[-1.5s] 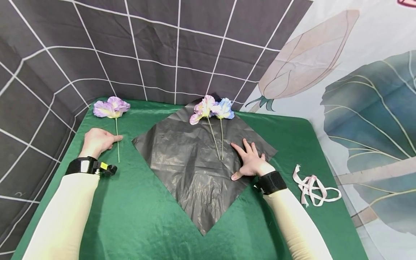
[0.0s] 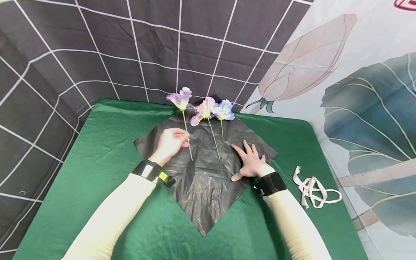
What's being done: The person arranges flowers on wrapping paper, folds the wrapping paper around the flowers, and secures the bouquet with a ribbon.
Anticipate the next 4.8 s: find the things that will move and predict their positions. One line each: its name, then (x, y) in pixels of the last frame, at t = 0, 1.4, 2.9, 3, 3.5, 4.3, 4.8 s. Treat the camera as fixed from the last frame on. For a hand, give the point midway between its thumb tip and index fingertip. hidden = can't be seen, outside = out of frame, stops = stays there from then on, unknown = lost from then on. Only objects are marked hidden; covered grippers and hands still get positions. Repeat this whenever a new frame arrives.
purple artificial flower: (182, 107) (205, 105) (216, 113) stops
left hand: (190, 135) (207, 131) (217, 139) (218, 140) (217, 140) (216, 139) (207, 148)

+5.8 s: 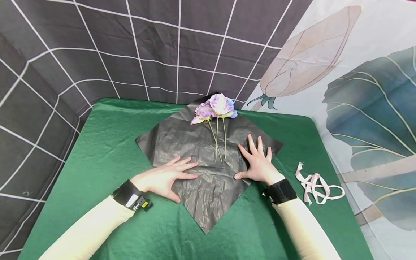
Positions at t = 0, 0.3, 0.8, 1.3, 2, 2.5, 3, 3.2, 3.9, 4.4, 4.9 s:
black wrapping paper: (207, 157) (207, 157) (206, 156) (207, 149) (207, 142) stops
left hand: (190, 191) (190, 191) (188, 192) (180, 175) (177, 158) (177, 157) (179, 156) (182, 155) (192, 174) (193, 177) (195, 180)
right hand: (239, 161) (238, 168) (242, 191) (245, 187) (247, 171) (247, 171) (246, 173) (246, 173) (244, 173) (210, 181) (210, 186)

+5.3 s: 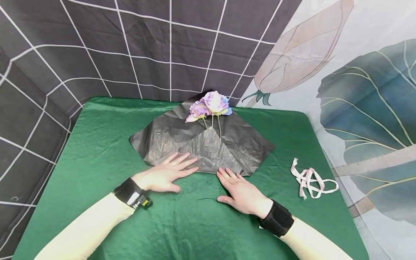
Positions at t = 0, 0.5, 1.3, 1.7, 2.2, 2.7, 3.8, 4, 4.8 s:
black wrapping paper: (202, 141) (203, 141) (203, 141) (203, 141) (204, 141) (203, 141) (215, 140) stops
left hand: (190, 179) (177, 174) (164, 164) (139, 133) (130, 132) (158, 153) (182, 143) (186, 148) (192, 155)
right hand: (220, 187) (234, 189) (242, 188) (231, 181) (196, 181) (199, 175) (200, 176) (199, 176) (204, 170)

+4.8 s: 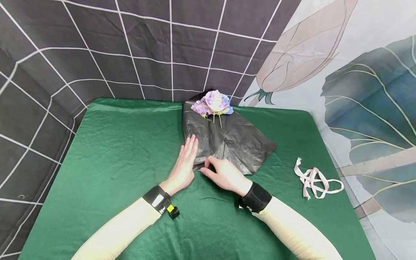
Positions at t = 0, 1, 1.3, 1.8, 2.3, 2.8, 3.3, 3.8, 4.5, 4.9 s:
left hand: (194, 154) (196, 158) (198, 160) (200, 162) (204, 149) (197, 136) stops
right hand: (205, 169) (211, 162) (211, 163) (208, 163) stops

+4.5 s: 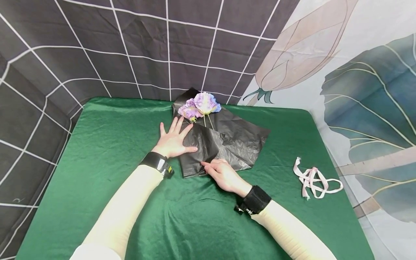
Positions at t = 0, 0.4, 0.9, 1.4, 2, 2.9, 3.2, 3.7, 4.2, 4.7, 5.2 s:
black wrapping paper: (214, 138) (214, 138) (214, 138) (214, 138) (213, 138) (213, 139) (213, 138) (213, 139) (214, 139) (215, 143) (218, 150)
left hand: (196, 136) (196, 137) (195, 138) (195, 139) (198, 154) (201, 168) (201, 168) (196, 167) (185, 142) (185, 141) (185, 137)
right hand: (206, 165) (206, 167) (206, 172) (206, 173) (206, 172) (200, 176) (197, 183) (199, 182) (199, 182) (197, 186) (196, 194)

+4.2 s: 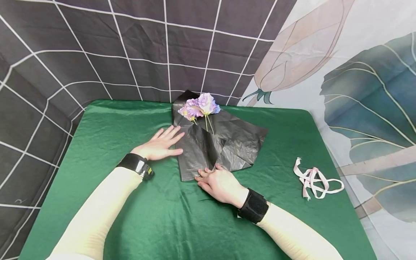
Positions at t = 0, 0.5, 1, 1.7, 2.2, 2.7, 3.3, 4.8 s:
black wrapping paper: (213, 139) (214, 144) (218, 150) stops
left hand: (185, 143) (185, 142) (185, 138) (187, 134) (187, 135) (196, 176) (195, 180) (221, 163)
right hand: (199, 182) (197, 187) (196, 194) (195, 198) (195, 198) (195, 198) (209, 198) (222, 184)

